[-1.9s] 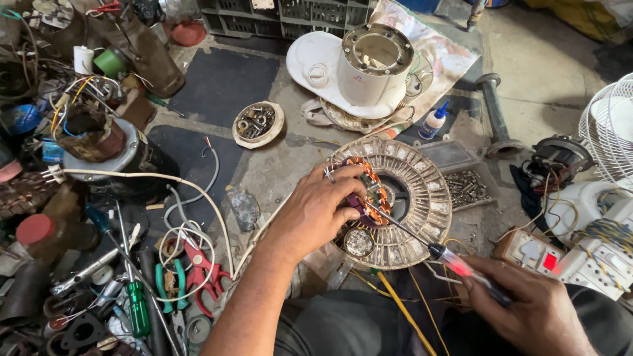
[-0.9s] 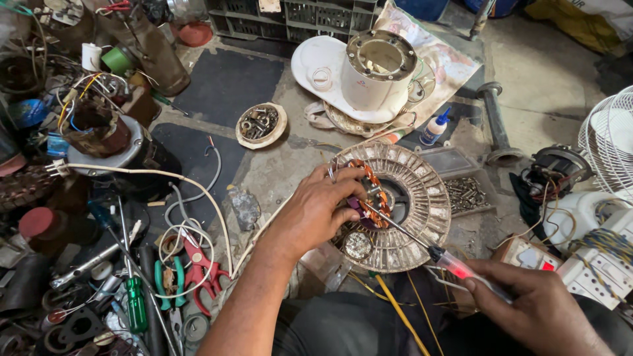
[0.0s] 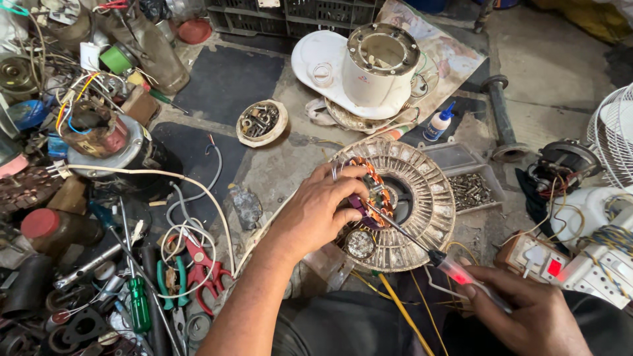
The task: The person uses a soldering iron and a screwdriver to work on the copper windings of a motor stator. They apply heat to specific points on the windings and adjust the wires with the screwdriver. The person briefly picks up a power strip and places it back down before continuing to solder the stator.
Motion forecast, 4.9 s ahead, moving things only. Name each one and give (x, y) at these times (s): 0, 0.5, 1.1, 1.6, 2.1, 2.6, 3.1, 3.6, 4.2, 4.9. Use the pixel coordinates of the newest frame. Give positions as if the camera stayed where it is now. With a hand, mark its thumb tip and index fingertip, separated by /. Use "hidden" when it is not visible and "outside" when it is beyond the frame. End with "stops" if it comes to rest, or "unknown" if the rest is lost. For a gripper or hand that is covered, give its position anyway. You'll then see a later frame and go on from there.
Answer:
soldering iron with red light: (445, 262) (455, 262) (463, 242) (499, 225) (434, 213) (463, 208) (460, 205) (452, 235) (458, 248) (422, 258)
small coil of solder wire: (334, 173) (334, 173) (309, 177) (284, 181) (341, 202) (390, 220) (413, 258) (402, 290) (303, 155) (330, 210)
left hand: (359, 219)/(359, 198) (360, 219)/(360, 197) (340, 204)/(344, 190) (294, 188)/(272, 156) (403, 249)/(422, 242) (383, 218)/(389, 210) (416, 252)/(418, 243) (404, 272)/(404, 264) (296, 169)/(294, 163) (342, 210)/(337, 201)
right hand: (472, 292)/(468, 270) (485, 295)/(481, 273) (475, 302)/(476, 264) (499, 250)/(498, 244) (420, 252)/(421, 227) (441, 253)/(448, 236) (434, 243)/(445, 225) (433, 266)/(446, 253) (481, 276)/(467, 266) (442, 282)/(437, 264)

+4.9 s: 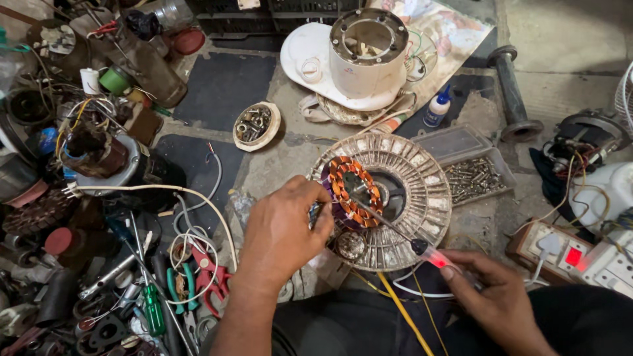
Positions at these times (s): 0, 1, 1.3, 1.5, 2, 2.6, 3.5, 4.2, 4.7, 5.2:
right hand: (449, 276)/(444, 258) (446, 276)/(446, 258) (446, 276)/(446, 257) (448, 276)/(447, 257) (450, 276)/(450, 257) (456, 278)/(460, 254) stops

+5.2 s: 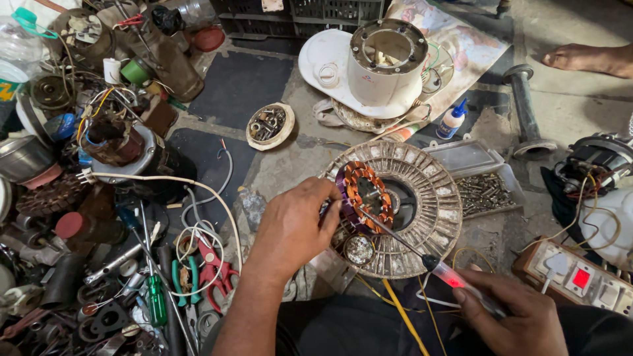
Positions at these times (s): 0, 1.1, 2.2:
soldering iron with red light: (439, 268) (440, 270) (492, 260)
small coil of solder wire: (326, 206) (340, 185) (342, 180)
left hand: (336, 206)/(332, 198) (349, 214)/(354, 198) (345, 211)/(346, 198)
right hand: (463, 297)/(467, 272) (461, 301)/(468, 275) (508, 288)/(516, 271)

